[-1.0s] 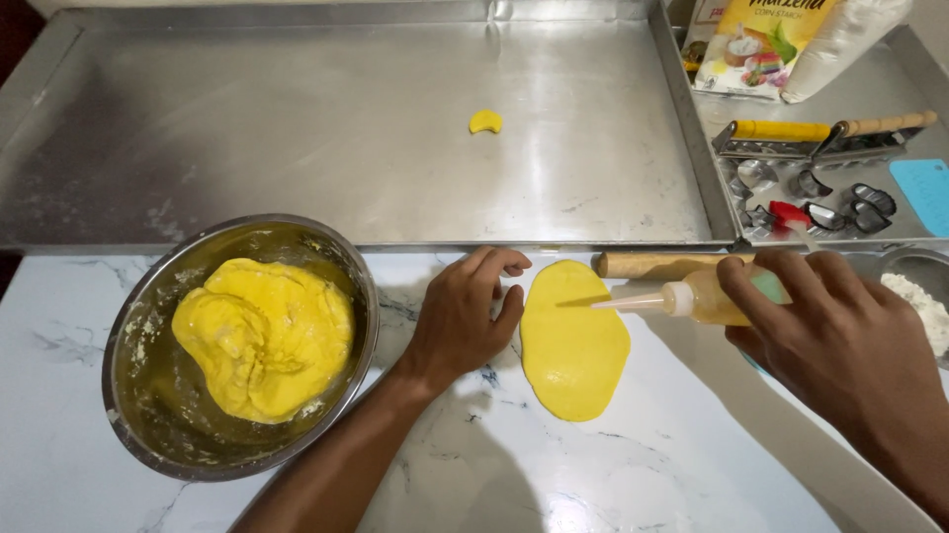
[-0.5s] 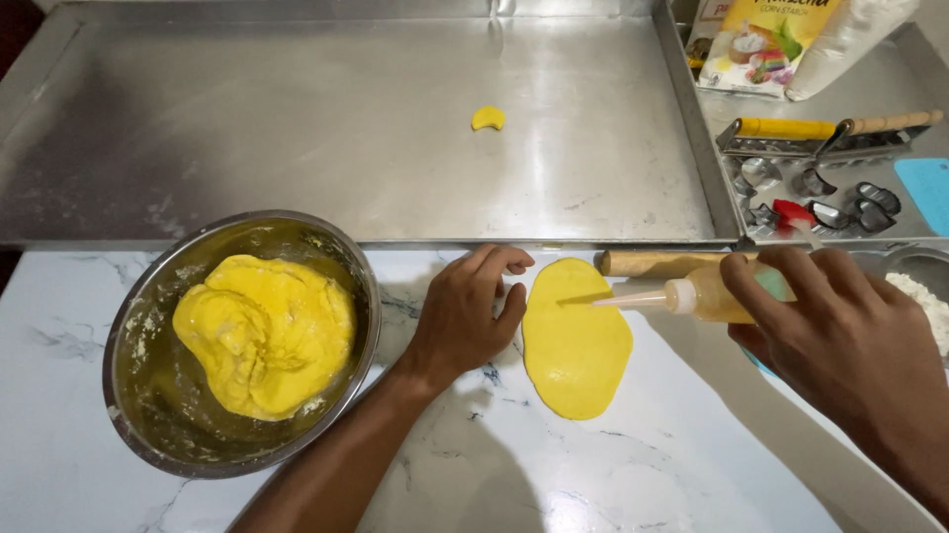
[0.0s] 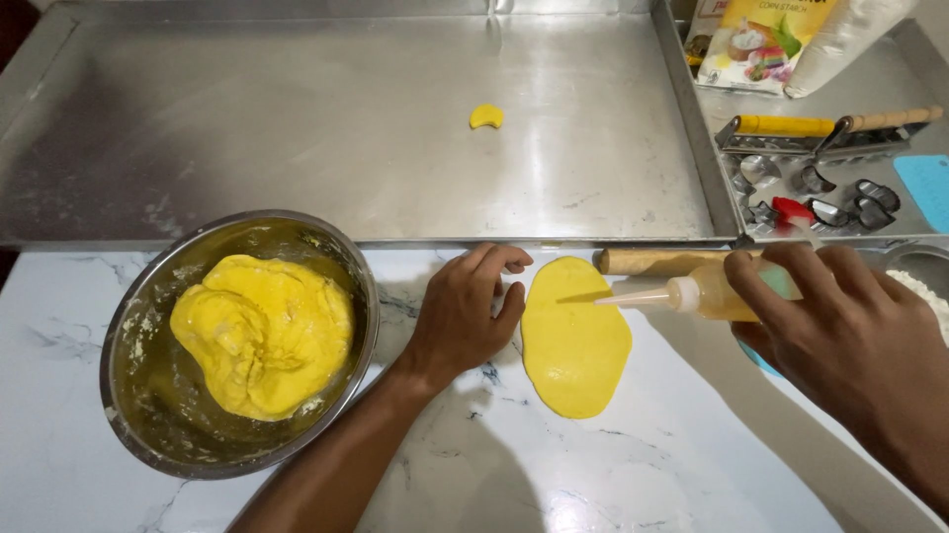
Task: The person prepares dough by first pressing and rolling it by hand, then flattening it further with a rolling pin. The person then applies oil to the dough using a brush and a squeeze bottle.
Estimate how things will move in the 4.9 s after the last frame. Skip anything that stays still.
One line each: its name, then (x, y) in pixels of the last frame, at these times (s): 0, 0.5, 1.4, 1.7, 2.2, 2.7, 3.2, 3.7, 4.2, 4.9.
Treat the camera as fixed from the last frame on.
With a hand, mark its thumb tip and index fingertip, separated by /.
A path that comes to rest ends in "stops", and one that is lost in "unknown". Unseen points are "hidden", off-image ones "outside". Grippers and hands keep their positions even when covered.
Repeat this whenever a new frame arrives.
oil squeeze bottle: (737, 292) (729, 295) (786, 43) (747, 71) (755, 72) stops
red silicone pastry brush: (805, 227) (805, 227) (805, 227) (805, 227) (805, 227) (850, 211) (612, 290) (622, 309) (616, 327) (641, 423)
right hand: (744, 340)/(746, 265) (720, 341)/(741, 261) (757, 66)/(812, 16) (727, 86)/(762, 56) (887, 176)/(868, 139) (865, 229)/(854, 212) (670, 251)/(660, 260) (627, 344)/(629, 327) (662, 295)/(652, 302) (677, 420)/(664, 415)

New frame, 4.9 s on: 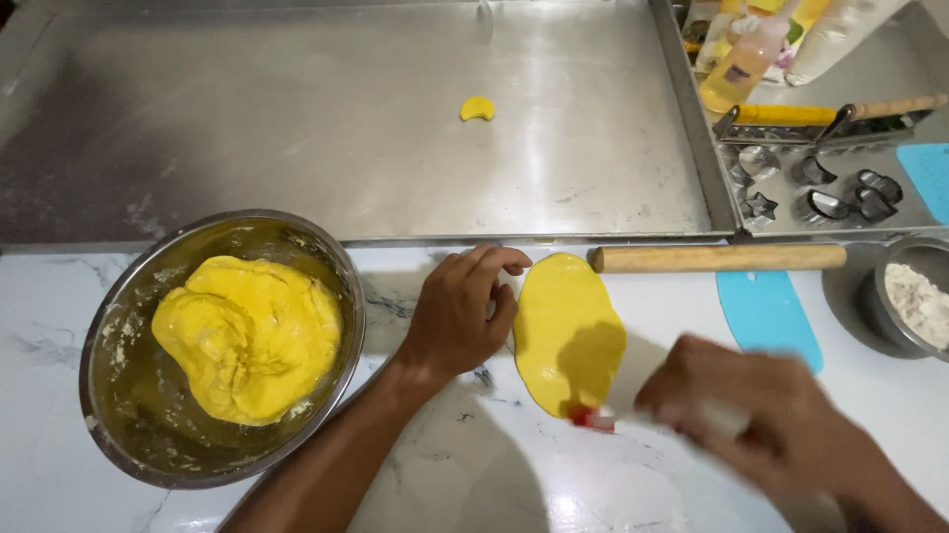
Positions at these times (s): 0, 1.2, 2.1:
red silicone pastry brush: (632, 419) (655, 268) (589, 258)
left hand: (503, 289)/(519, 266) (502, 288)/(520, 263) (508, 282)/(508, 246)
right hand: (666, 415)/(654, 411) (701, 263)/(695, 255) (627, 239)/(616, 241)

